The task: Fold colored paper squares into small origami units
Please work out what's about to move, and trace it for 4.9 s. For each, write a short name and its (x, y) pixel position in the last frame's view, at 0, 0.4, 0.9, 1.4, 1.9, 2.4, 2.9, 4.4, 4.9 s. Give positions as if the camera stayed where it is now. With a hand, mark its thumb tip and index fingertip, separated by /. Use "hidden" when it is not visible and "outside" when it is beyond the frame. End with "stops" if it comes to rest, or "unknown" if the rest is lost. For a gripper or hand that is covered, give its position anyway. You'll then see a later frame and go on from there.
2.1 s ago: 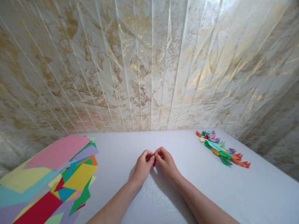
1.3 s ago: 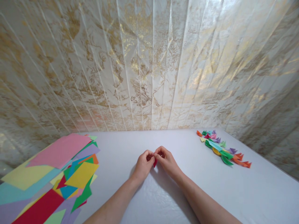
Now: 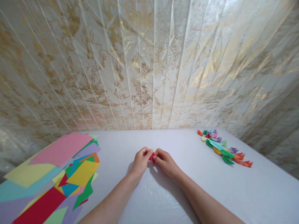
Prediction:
small red folded origami paper: (153, 157) (156, 153) stops
right hand: (154, 157)/(155, 160) (156, 153)/(158, 157) (157, 151)/(158, 157) (157, 155)/(154, 154) (156, 155)/(155, 154) (156, 154)/(155, 153) (156, 152)/(156, 154) stops

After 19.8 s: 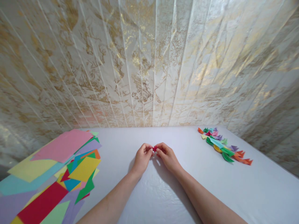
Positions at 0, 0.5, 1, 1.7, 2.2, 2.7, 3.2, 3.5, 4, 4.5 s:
small red folded origami paper: (155, 149) (155, 149) (155, 149) (155, 151) (154, 153) stops
left hand: (154, 149)/(152, 149) (154, 151)/(153, 150) (154, 151)/(153, 150) (153, 152)/(153, 153) (149, 153)/(152, 153) (149, 155)/(152, 154) (151, 156)/(152, 155) (150, 154)/(152, 154) (151, 154)/(152, 155) (152, 153)/(155, 155)
right hand: (157, 150)/(155, 150) (157, 150)/(153, 149) (156, 151)/(156, 149) (158, 148)/(156, 151) (160, 154)/(156, 152) (160, 154)/(156, 153) stops

